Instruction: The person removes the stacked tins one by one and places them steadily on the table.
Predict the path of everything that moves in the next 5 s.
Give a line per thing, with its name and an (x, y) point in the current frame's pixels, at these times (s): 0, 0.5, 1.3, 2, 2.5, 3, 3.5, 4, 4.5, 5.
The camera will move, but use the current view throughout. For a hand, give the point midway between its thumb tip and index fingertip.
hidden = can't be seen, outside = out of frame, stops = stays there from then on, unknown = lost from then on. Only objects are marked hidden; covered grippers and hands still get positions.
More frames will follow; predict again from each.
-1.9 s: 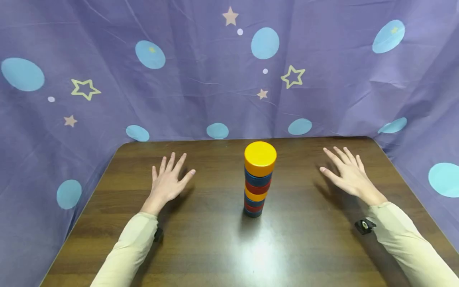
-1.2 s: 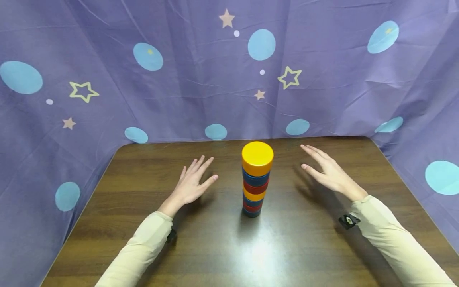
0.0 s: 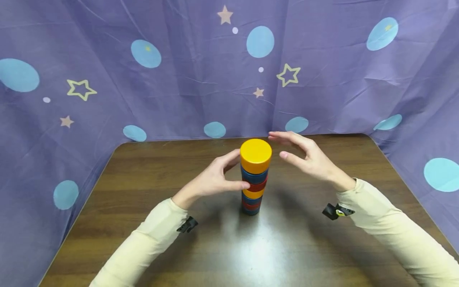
round yellow tin: (256, 155) (256, 155) (257, 156) (275, 150) (291, 147) (288, 153) (281, 161) (275, 159) (269, 159) (266, 157)
right hand: (270, 145) (264, 146) (250, 155) (268, 149) (284, 147) (282, 153) (276, 162) (269, 159) (263, 160) (262, 159)

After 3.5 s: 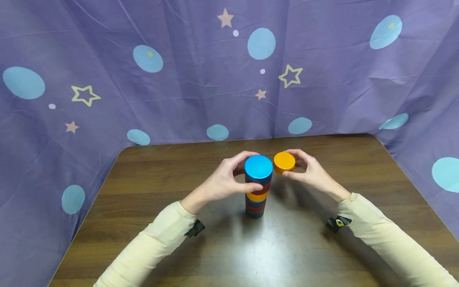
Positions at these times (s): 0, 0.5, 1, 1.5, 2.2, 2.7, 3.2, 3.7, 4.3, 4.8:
round yellow tin: (284, 163) (278, 160) (272, 160) (270, 158) (266, 160) stops
right hand: (279, 164) (272, 161) (266, 162) (265, 161) (273, 152) (272, 153) (269, 156) (257, 167) (252, 169) (257, 166)

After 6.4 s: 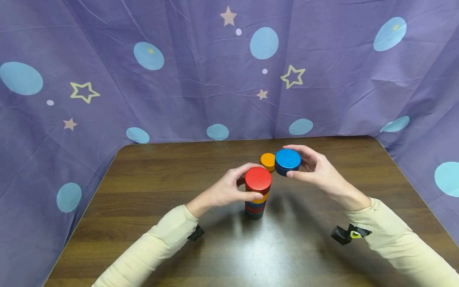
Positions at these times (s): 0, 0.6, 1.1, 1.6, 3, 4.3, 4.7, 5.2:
left hand: (259, 182) (259, 183) (259, 183) (258, 184) (259, 185) (259, 187) (259, 190) (258, 192)

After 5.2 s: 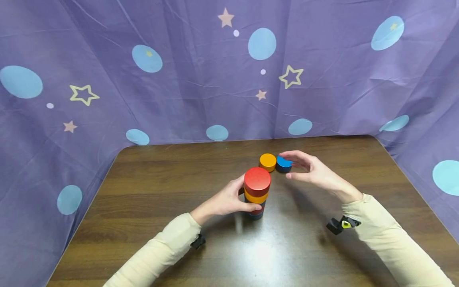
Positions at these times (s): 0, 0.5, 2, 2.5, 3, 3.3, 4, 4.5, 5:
round red tin: (257, 182) (257, 182) (258, 180) (271, 170) (285, 166) (289, 166) (301, 162) (305, 158) (305, 160)
right hand: (278, 166) (272, 167) (254, 178) (267, 168) (281, 164) (285, 165) (297, 161) (301, 157) (300, 159)

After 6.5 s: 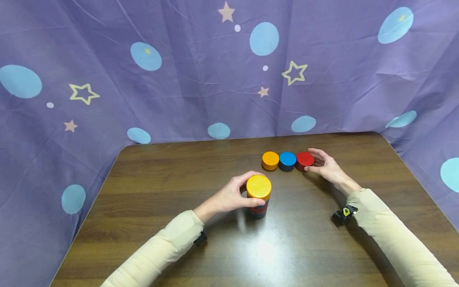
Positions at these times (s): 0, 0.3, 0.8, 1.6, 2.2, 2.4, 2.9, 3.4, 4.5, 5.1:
round yellow tin: (259, 188) (259, 188) (259, 188) (259, 188) (259, 188) (259, 188) (259, 188) (259, 189) (262, 189) (269, 186)
right hand: (302, 158) (304, 155) (304, 151) (287, 159) (276, 170) (271, 174) (261, 181) (256, 185) (257, 187) (263, 183)

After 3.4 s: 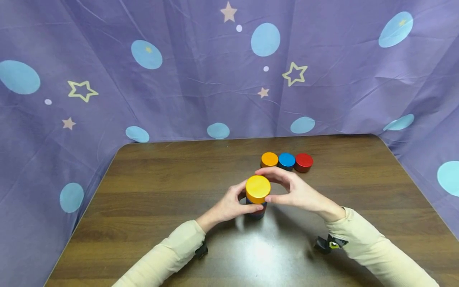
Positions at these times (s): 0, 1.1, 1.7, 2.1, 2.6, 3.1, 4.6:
round yellow tin: (258, 189) (261, 189) (268, 186) (272, 184) (280, 182) (292, 182) (322, 169)
right hand: (256, 185) (257, 187) (263, 184) (267, 182) (275, 180) (287, 180) (318, 167)

